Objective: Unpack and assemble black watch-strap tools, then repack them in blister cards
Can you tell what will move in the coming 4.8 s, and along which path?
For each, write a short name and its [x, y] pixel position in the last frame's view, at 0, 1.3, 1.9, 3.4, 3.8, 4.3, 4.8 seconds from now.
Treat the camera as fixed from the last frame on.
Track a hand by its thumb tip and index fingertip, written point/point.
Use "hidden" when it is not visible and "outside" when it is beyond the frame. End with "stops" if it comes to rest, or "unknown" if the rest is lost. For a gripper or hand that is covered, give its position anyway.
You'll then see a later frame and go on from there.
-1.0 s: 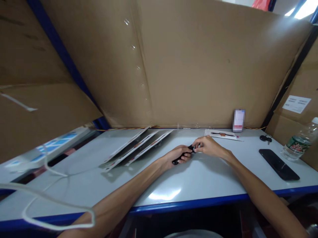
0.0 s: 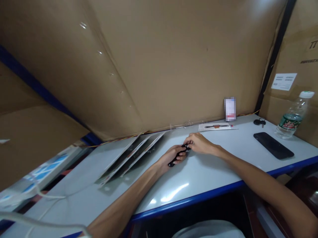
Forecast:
left hand: [188, 149]/[184, 150] [188, 151]/[185, 149] [191, 151]/[186, 148] [191, 154]/[189, 146] [190, 153]/[191, 144] [190, 155]/[189, 147] [191, 154]/[189, 146]

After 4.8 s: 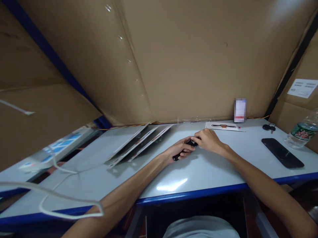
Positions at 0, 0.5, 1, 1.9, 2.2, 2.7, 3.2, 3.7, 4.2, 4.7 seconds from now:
black two-handled spokeshave tool: [191, 143] [191, 143] [191, 144] [191, 143] [192, 138] [192, 135] [193, 135] [192, 134] [188, 131] [190, 133]
left hand: [197, 150]/[196, 142] [197, 150]/[196, 142] [197, 150]/[196, 143] [197, 150]/[194, 143] [193, 139]/[189, 142] [196, 139]/[194, 141] [194, 137]/[193, 146] [193, 136]/[191, 144] [190, 134]/[187, 143] [191, 135]/[187, 144]
right hand: [192, 138]/[194, 144] [192, 139]/[194, 144] [191, 140]/[192, 145] [191, 138]/[191, 141] [199, 127]/[200, 130] [193, 133]/[193, 136] [192, 133]/[193, 135] [193, 130]/[192, 132] [192, 133]/[188, 134] [196, 130]/[197, 126]

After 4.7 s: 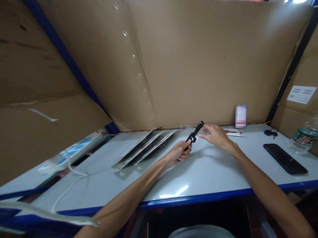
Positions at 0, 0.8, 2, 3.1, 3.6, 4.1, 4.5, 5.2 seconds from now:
black two-handled spokeshave tool: [192, 138] [192, 145] [193, 145] [194, 144] [194, 145] [194, 144] [192, 140] [192, 144]
left hand: [193, 140]/[189, 149] [190, 143]/[187, 149] [191, 150]/[186, 149] [191, 147]/[185, 151] [192, 147]/[186, 152] [192, 146]/[187, 153] [190, 143]/[189, 149] [192, 145]/[189, 152]
right hand: [197, 135]/[199, 132] [193, 151]/[200, 146] [197, 149]/[200, 144] [199, 149]/[200, 144] [199, 149]/[199, 144] [198, 147]/[198, 142] [193, 146]/[193, 142] [195, 146]/[196, 145]

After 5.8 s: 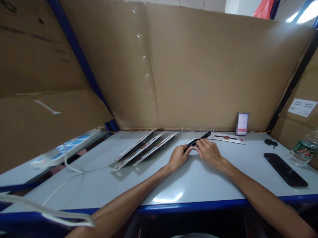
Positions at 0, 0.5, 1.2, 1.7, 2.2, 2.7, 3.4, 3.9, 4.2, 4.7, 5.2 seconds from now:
black two-handled spokeshave tool: [194, 143] [194, 142] [195, 145] [195, 144] [194, 142] [193, 148] [191, 150] [193, 150] [198, 154] [198, 150] [198, 151]
left hand: [193, 147]/[189, 155] [193, 145]/[189, 154] [194, 148]/[192, 156] [192, 147]/[191, 154] [192, 145]/[192, 153] [190, 148]/[186, 152] [185, 147]/[184, 147] [191, 152]/[192, 150] [197, 159]/[197, 153] [189, 151]/[193, 149] [190, 151]/[193, 149]
right hand: [195, 147]/[197, 147] [199, 137]/[201, 141] [196, 141]/[201, 146] [196, 140]/[200, 145] [199, 136]/[201, 142] [204, 139]/[207, 146] [209, 140]/[209, 140] [209, 138]/[208, 135] [211, 139]/[209, 134] [212, 139]/[211, 136] [212, 139]/[210, 139]

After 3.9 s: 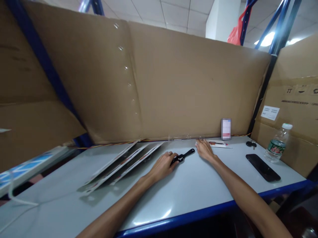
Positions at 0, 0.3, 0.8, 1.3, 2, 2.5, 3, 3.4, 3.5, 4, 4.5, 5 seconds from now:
black two-handled spokeshave tool: [179, 158] [185, 162] [184, 158] [184, 158] [181, 159] [184, 158] [188, 140] [179, 145] [178, 149] [172, 153] [168, 154] [162, 149]
clear plastic blister shell: [183, 138] [183, 138] [182, 143] [182, 144] [163, 142] [162, 145] [160, 143] [174, 155] [172, 156] [172, 154] [168, 155] [162, 151]
left hand: [178, 161]/[179, 158] [184, 167]/[184, 161] [175, 160]/[180, 157] [176, 160]/[180, 157] [169, 142]/[163, 133] [155, 137]/[168, 135] [155, 138]/[167, 136] [168, 144]/[176, 144] [168, 144]/[176, 146] [169, 145]/[179, 146] [163, 146]/[174, 146] [156, 143]/[168, 142]
right hand: [196, 144]/[195, 142] [197, 145]/[196, 140] [199, 145]/[198, 142] [198, 145]/[196, 146] [173, 161]/[171, 160] [192, 159]/[194, 158] [194, 144]/[194, 147] [185, 151]/[186, 152] [179, 156]/[182, 156] [164, 175]/[173, 164] [209, 143]/[210, 144] [209, 147]/[211, 144]

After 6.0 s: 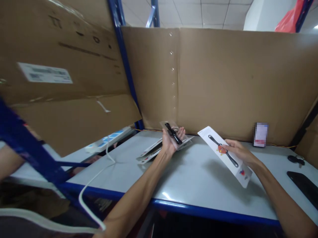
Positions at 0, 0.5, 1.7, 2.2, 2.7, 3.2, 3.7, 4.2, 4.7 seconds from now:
black two-handled spokeshave tool: [173, 134] [173, 134] [173, 134] [172, 133] [179, 134] [167, 130] hidden hidden hidden
clear plastic blister shell: [173, 135] [174, 135] [174, 135] [173, 133] [180, 133] [168, 130] hidden hidden hidden
white printed backing card: [224, 153] [208, 168] [205, 173] [203, 174] [202, 171] [185, 155] [193, 147] [190, 147] [193, 146]
left hand: [163, 129]/[174, 127] [164, 129]/[174, 128] [163, 129]/[173, 127] [162, 127]/[172, 126] [172, 129]/[182, 130] [159, 129]/[170, 127] [185, 133]/[197, 136] [184, 133]/[196, 136] [186, 135]/[199, 138]
right hand: [220, 147]/[218, 149] [204, 160]/[205, 166] [201, 160]/[202, 167] [200, 161]/[202, 169] [199, 158]/[200, 165] [196, 173]/[200, 180] [198, 161]/[200, 171] [195, 169]/[195, 167] [195, 167]/[196, 166]

